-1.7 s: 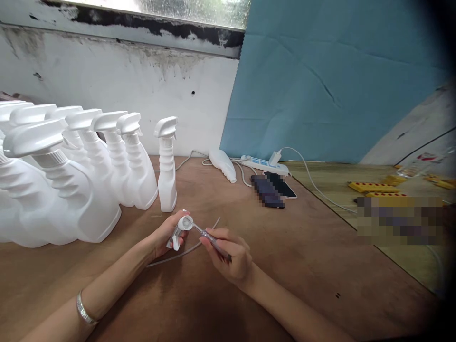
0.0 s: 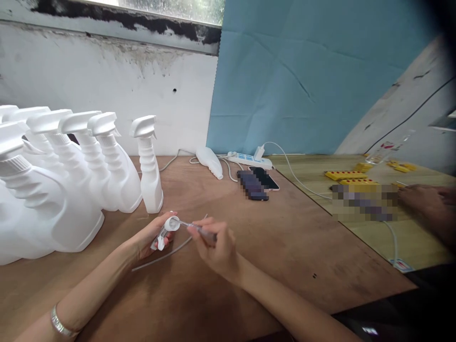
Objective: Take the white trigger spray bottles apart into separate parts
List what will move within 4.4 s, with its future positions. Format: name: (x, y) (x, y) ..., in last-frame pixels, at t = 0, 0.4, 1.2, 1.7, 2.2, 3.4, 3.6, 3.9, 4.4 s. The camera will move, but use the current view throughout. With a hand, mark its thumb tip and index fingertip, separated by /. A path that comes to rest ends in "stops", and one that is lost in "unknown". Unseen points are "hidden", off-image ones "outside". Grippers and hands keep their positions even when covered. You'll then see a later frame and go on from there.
clear-handled screwdriver: (199, 231) (203, 223) (196, 235) (203, 221) (202, 221) (251, 210) (241, 215) (227, 240) (227, 237)
white trigger spray head: (167, 231) (165, 234) (167, 231) (164, 231) (163, 241) (257, 235) stops
left hand: (177, 212)/(172, 228) (177, 215)/(170, 232) (176, 212)/(172, 228) (174, 213)/(166, 230) (180, 221)/(172, 238) (257, 227)/(252, 222) (233, 220)/(235, 223) (165, 199)/(137, 183) (166, 197)/(156, 194)
right hand: (192, 231)/(202, 233) (200, 224)/(213, 223) (191, 235)/(196, 238) (200, 221)/(212, 219) (200, 218)/(213, 213) (244, 185)/(241, 181) (231, 190)/(224, 189) (213, 216)/(211, 209) (211, 212)/(206, 200)

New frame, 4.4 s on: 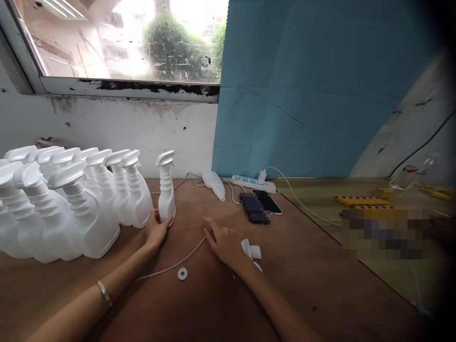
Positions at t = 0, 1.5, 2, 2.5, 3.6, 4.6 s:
white plastic bottle: (167, 199) (181, 229) (190, 217) (184, 225) (193, 182) (189, 187)
white trigger spray head: (165, 158) (232, 219) (239, 216) (236, 214) (204, 187) (160, 257)
left hand: (172, 215)/(164, 212) (162, 234)/(159, 221) (153, 224)/(166, 210) (164, 223)/(168, 225) (156, 223)/(163, 230) (169, 244)/(172, 240)
right hand: (208, 230)/(205, 219) (227, 213)/(220, 217) (231, 209)/(231, 212) unknown

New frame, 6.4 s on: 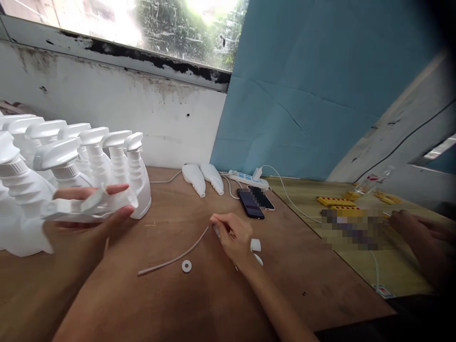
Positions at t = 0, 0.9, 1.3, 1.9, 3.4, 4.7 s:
clear-handled screwdriver: (222, 244) (222, 244) (222, 244) (218, 250) (199, 234) (199, 233)
white trigger spray head: (107, 202) (151, 211) (152, 215) (159, 232) (169, 244) (171, 239)
translucent dip tube: (177, 258) (177, 258) (163, 246) (151, 247) stops
translucent dip tube: hidden (167, 253) (164, 243) (151, 243) stops
left hand: (144, 214)/(114, 207) (158, 204)/(161, 204) (156, 208)/(161, 207) (167, 221)/(170, 224) (178, 232)/(174, 241) (181, 234)/(172, 236)
right hand: (213, 222)/(210, 223) (201, 245)/(187, 237) (180, 241)/(177, 240) (210, 237)/(216, 235) (194, 233)/(198, 233) (202, 224)/(205, 231)

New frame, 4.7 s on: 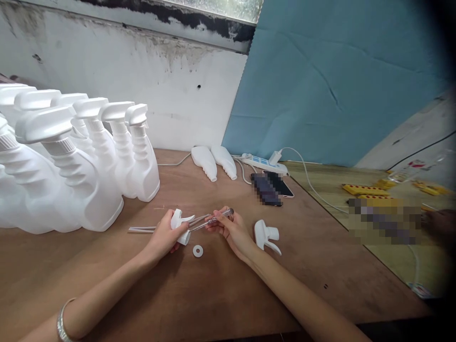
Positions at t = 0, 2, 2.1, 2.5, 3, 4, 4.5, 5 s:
clear-handled screwdriver: (212, 219) (216, 251) stops
white trigger spray head: (180, 225) (265, 226) stops
white plastic bottle: (145, 167) (145, 167) (145, 167) (145, 167) (157, 175) (209, 207) (201, 217) (223, 192)
white trigger spray head: (136, 114) (136, 114) (136, 114) (136, 114) (162, 119) (148, 157) (142, 240) (162, 190)
left hand: (191, 220)/(182, 221) (264, 222)/(248, 213) (251, 213)/(241, 206) (162, 132)/(147, 94) (171, 132)/(163, 108) (157, 178)/(176, 176) (148, 245)/(142, 255) (177, 201)/(183, 193)
right hand: (215, 211)/(218, 218) (214, 228)/(207, 222) (214, 226)/(210, 220) (228, 212)/(230, 210) (225, 213)/(226, 207) (237, 204)/(227, 201) (240, 209)/(237, 197) (239, 208)/(236, 204)

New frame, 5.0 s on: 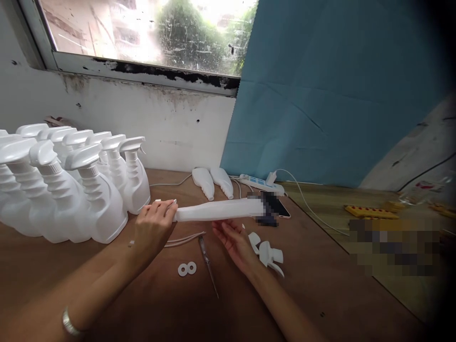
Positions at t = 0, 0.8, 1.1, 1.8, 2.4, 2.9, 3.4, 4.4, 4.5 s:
white plastic bottle: (217, 210) (234, 209) (233, 206) (271, 203) (289, 204) (250, 193) (220, 187) (182, 179) (182, 179)
white trigger spray head: (161, 206) (184, 237) (185, 256) (178, 235) (170, 228) stops
translucent dip tube: hidden hidden hidden (208, 206) (207, 195) (184, 198) (181, 194) stops
left hand: (171, 215)/(177, 209) (192, 235)/(192, 229) (203, 239)/(196, 239) (183, 216)/(186, 220) (171, 210)/(177, 212) (173, 213)/(179, 214) (171, 212)/(176, 213) (171, 209)/(176, 210) unknown
right hand: (225, 223)/(224, 220) (225, 223)/(226, 210) (234, 216)/(231, 208) (270, 209)/(264, 206) (287, 209)/(279, 206) (258, 204)/(249, 200) unknown

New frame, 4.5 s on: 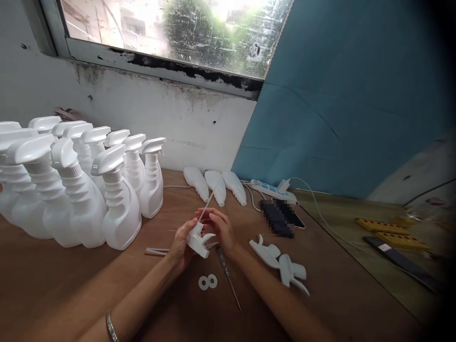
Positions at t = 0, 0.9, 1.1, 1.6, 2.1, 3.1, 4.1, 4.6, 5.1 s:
clear-handled screwdriver: (228, 276) (228, 276) (228, 276) (228, 276) (228, 276) (248, 266) (244, 258) stops
white trigger spray head: (198, 241) (211, 264) (219, 288) (218, 284) (213, 268) (202, 260) (203, 259) (204, 258) hidden
translucent dip tube: (208, 202) (246, 192) (221, 244) (185, 241) stops
right hand: (208, 211)/(198, 209) (230, 226)/(227, 229) (227, 233)/(224, 233) (219, 237)/(220, 238) (226, 239)/(223, 235) (246, 270)/(261, 266) (234, 259)/(251, 259) (232, 258)/(247, 266) (232, 254)/(250, 260)

